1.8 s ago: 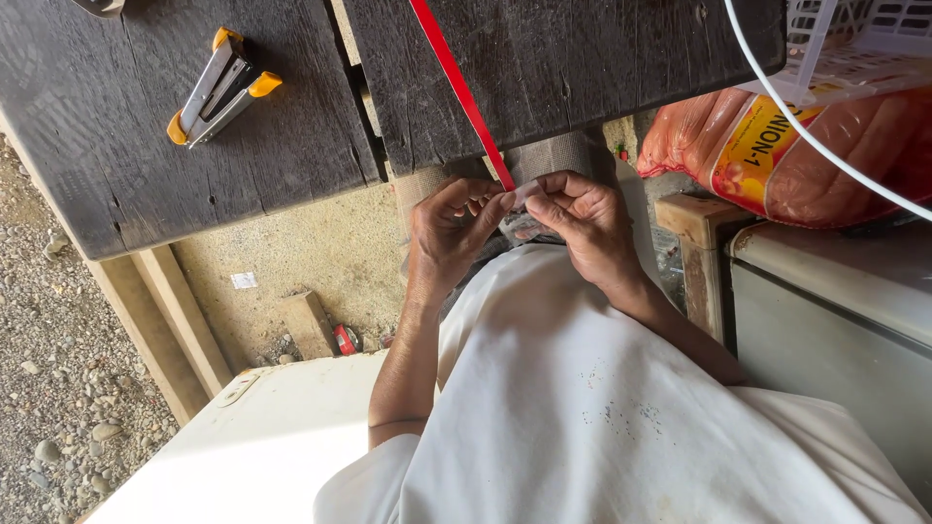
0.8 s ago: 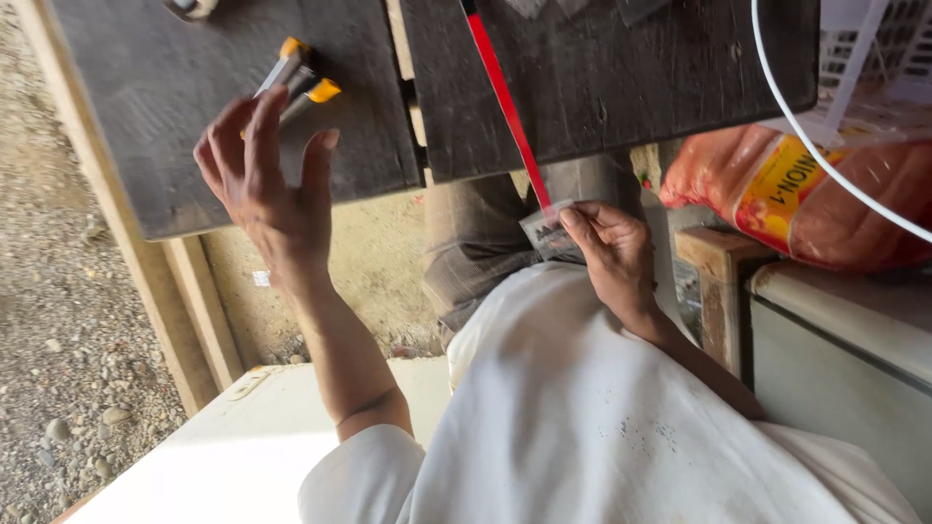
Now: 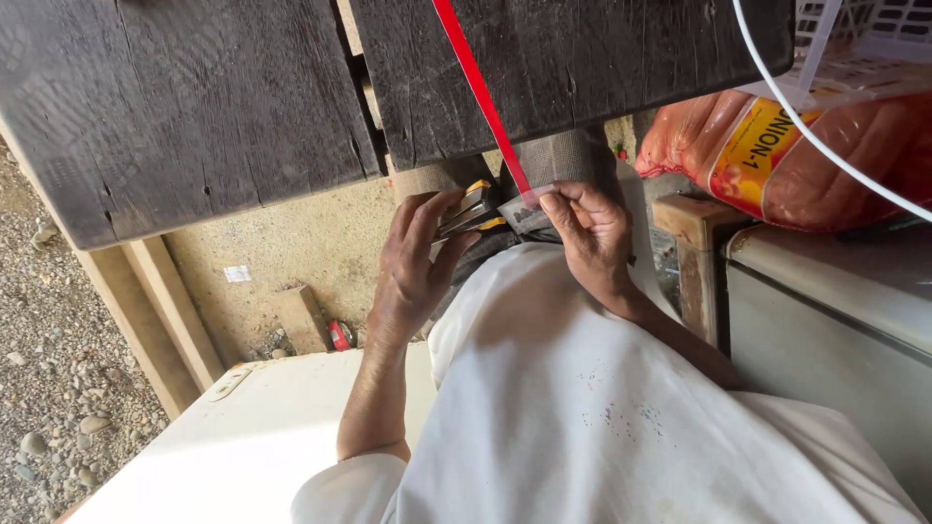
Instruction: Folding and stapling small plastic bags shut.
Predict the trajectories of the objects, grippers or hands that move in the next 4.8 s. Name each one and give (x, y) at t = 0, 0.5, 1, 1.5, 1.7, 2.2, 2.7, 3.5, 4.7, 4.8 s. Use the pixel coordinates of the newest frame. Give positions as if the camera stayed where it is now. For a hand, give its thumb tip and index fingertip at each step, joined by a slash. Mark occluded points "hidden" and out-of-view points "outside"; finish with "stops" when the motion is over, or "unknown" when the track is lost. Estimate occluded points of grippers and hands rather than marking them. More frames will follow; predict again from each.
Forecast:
yellow and silver stapler: (466, 214) (481, 204) (501, 200) (513, 202) (518, 195) (373, 188) (272, 113) stops
red and black strip: (463, 51) (458, 55) (459, 56) (463, 52) (453, 25) (470, 52) (452, 38) (454, 44) (454, 53) (450, 55)
small clear bag of peppercorns: (526, 213) (529, 219) (531, 227) (529, 234) (529, 229) (532, 228) (528, 226) (527, 223) hidden hidden
left hand: (475, 235)/(460, 190) (507, 221)/(490, 176) (517, 213)/(511, 178) (521, 212)/(514, 187) (521, 206)/(518, 183) (388, 205)/(372, 165) outside outside (538, 209)/(535, 199) (538, 206)/(534, 198)
right hand: (547, 197)/(535, 196) (539, 203)/(532, 199) (546, 205)/(540, 201) (525, 214)/(518, 193) (535, 204)/(525, 198) (523, 216)/(523, 202) (517, 204)/(513, 203) (522, 204)/(517, 202) (574, 178)/(540, 203) (584, 180)/(548, 207)

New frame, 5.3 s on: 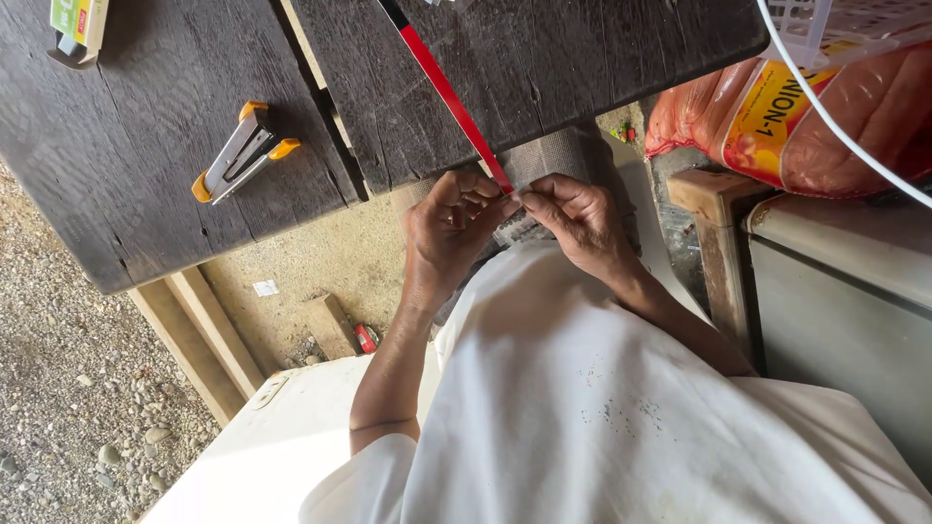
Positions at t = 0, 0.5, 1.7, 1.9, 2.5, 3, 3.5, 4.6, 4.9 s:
yellow and silver stapler: (243, 154) (243, 154) (470, 213) (477, 213) (484, 214) (484, 222) (314, 193) (207, 130) (207, 130)
red and black strip: (425, 58) (438, 53) (429, 66) (424, 68) (427, 85) (411, 110) (421, 109) stops
small clear bag of peppercorns: (517, 221) (520, 216) (517, 220) (518, 224) (516, 234) (512, 241) (513, 234) stops
left hand: (517, 203)/(498, 192) (378, 186)/(350, 177) (494, 231)/(473, 172) (505, 228)/(488, 169) (504, 231)/(500, 183) (505, 227)/(499, 197) (351, 212)/(331, 171) outside outside
right hand: (524, 198)/(519, 204) (540, 193)/(532, 204) (538, 205)/(528, 202) (529, 208)/(518, 207) (527, 215)/(519, 216) (504, 227)/(501, 207) (510, 219)/(507, 209) (510, 209)/(510, 212) (510, 208)/(508, 212)

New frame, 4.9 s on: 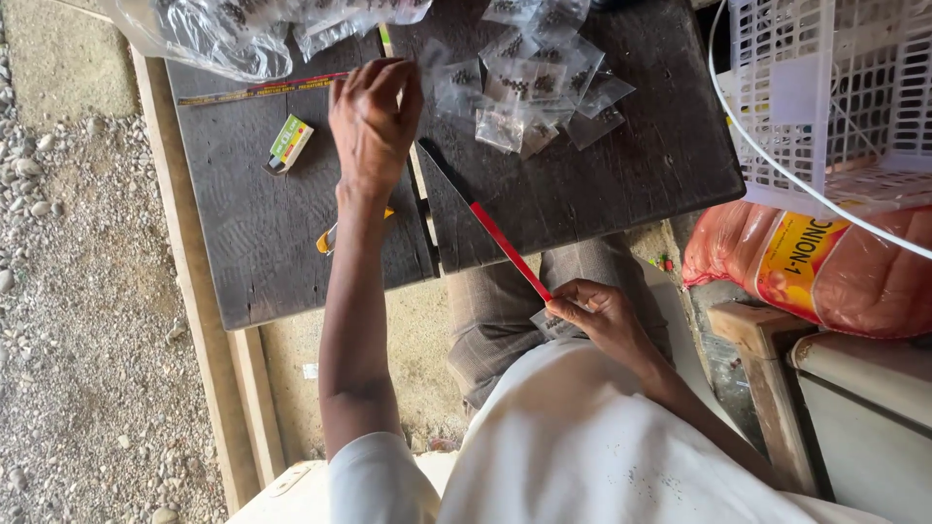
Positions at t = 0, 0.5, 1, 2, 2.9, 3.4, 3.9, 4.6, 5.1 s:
yellow and silver stapler: (332, 236) (332, 236) (332, 236) (332, 236) (332, 236) (332, 236) (470, 282) (509, 291) (513, 289)
red and black strip: (488, 223) (503, 203) (488, 201) (503, 205) (492, 214) (489, 209) (504, 202) stops
small clear bag of peppercorns: (431, 64) (493, 273) (541, 308) (541, 316) (547, 318) (538, 314) (550, 306) (555, 314) (554, 314)
left hand: (419, 75)/(421, 73) (478, 289)/(485, 276) (541, 317)/(538, 296) (522, 314)/(516, 307) (539, 305)/(535, 302) (379, 234)/(336, 201) (485, 311)/(470, 277) (534, 311)/(522, 278) (538, 309)/(528, 277)
right hand: (550, 305)/(548, 309) (560, 293)/(555, 283) (537, 318)/(533, 299) (570, 316)/(557, 291) (555, 307)/(548, 304) (559, 304)/(555, 308) (573, 299)/(569, 301) (571, 304)/(567, 305) (567, 303)/(563, 304)

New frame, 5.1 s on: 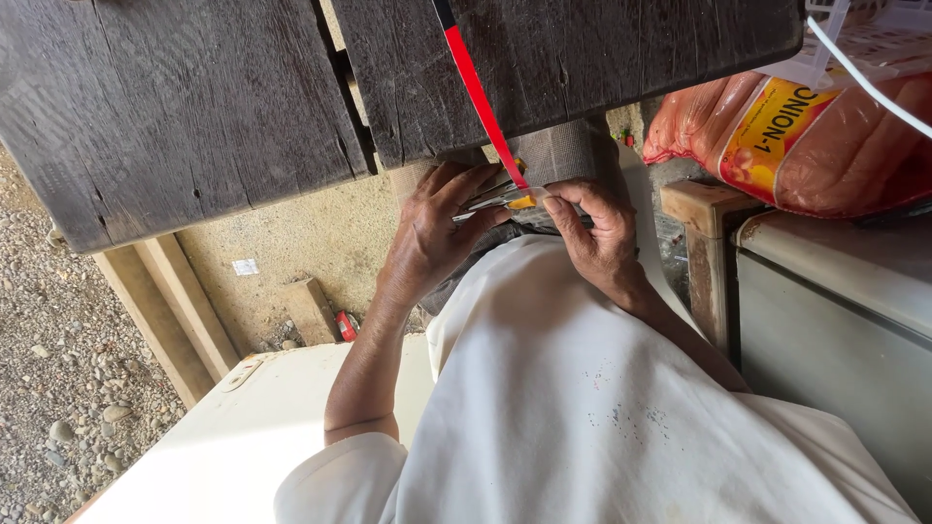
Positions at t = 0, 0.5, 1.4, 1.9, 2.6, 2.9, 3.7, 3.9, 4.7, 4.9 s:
yellow and silver stapler: (492, 195) (497, 192) (503, 191) (491, 193) (253, 69) stops
red and black strip: (463, 60) (459, 61) (465, 73) (465, 71) (461, 106) (458, 109) (476, 88) (468, 91) (483, 92) (483, 76)
small clear bag of peppercorns: hidden hidden hidden hidden outside outside outside (408, 147) (525, 229) (525, 220)
left hand: (514, 210)/(501, 167) (516, 210)/(503, 170) (516, 207)/(508, 174) (505, 206)/(490, 173) outside outside outside (374, 127)/(368, 129) (524, 218)/(513, 201) (524, 207)/(517, 194)
right hand: (547, 200)/(542, 200) (549, 198)/(543, 197) (534, 212)/(533, 166) (520, 208)/(519, 166) (522, 208)/(520, 198) (525, 211)/(524, 206) (535, 195)/(524, 204) (532, 198)/(521, 215) (519, 204)/(517, 219) (542, 192)/(546, 220)

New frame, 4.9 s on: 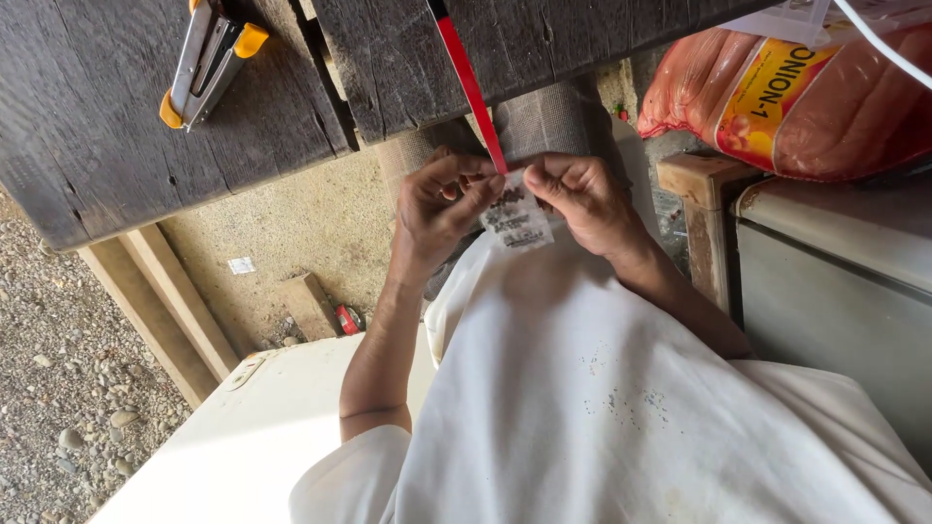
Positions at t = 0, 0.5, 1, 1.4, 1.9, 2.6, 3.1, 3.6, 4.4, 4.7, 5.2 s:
yellow and silver stapler: (208, 63) (208, 63) (208, 63) (208, 63) (208, 63) (208, 63) (208, 63) (208, 63) (433, 177) (440, 170) (453, 168)
red and black strip: (456, 51) (422, 49) (394, 42) (381, 53) (385, 34) (387, 22) (386, 27) (426, 38) (443, 22) (450, 22) (431, 56)
small clear bag of peppercorns: (508, 199) (493, 183) (483, 186) (484, 184) (480, 180) (475, 172) (490, 169) (483, 177) (499, 175) (499, 174) (507, 188)
left hand: (506, 186)/(499, 173) (487, 161)/(483, 163) (469, 159)/(470, 165) (469, 160)/(455, 171) (464, 159)/(458, 161) (461, 150)/(460, 155) (484, 148)/(484, 151) (474, 172)/(461, 152) (448, 203)/(429, 140) (464, 197)/(440, 137) (476, 189)/(458, 129)
right hand: (525, 170)/(531, 200) (539, 217)/(530, 204) (530, 248)/(508, 205) (538, 235)/(517, 201) (541, 245)/(514, 198) (527, 217)/(512, 186) (507, 190)/(494, 164) (505, 168)/(501, 164) (521, 163)/(512, 156) (523, 165)/(518, 159) (513, 174)/(508, 174)

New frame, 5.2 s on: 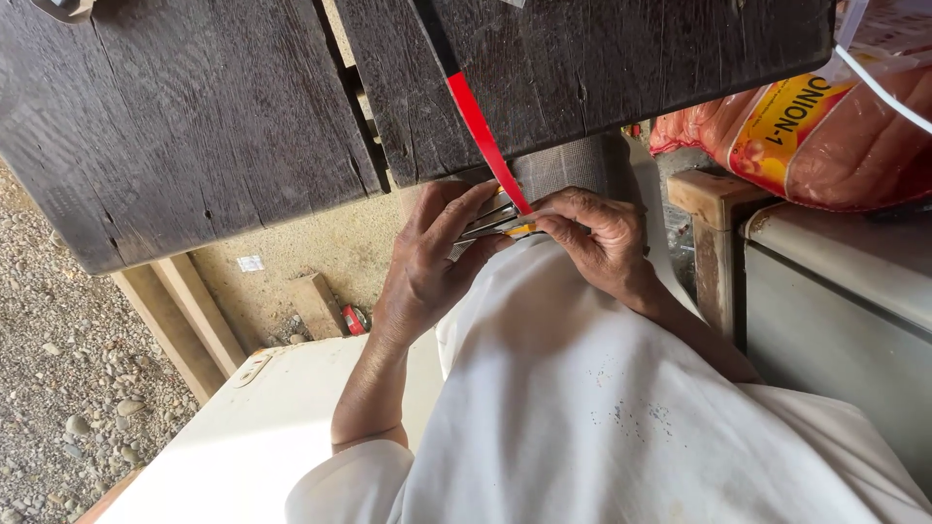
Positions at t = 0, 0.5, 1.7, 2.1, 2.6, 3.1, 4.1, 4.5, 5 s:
yellow and silver stapler: (488, 220) (498, 224) (442, 213) (237, 108) stops
red and black strip: (466, 102) (466, 109) (448, 131) (500, 112) (533, 68) (512, 52) (476, 74) (469, 86) (470, 93)
small clear bag of peppercorns: hidden hidden hidden outside outside outside (539, 230) stops
left hand: (507, 236)/(492, 181) (511, 244)/(509, 197) (447, 229)/(431, 186) (285, 67)/(255, 33) outside outside (512, 226)/(510, 217) stops
right hand: (541, 218)/(535, 216) (543, 233)/(539, 233) (538, 239)/(534, 210) (562, 210)/(562, 190) (583, 191)/(585, 185) (587, 186)/(585, 159) (567, 217)/(538, 202) (566, 215)/(546, 181) (549, 207)/(542, 188)

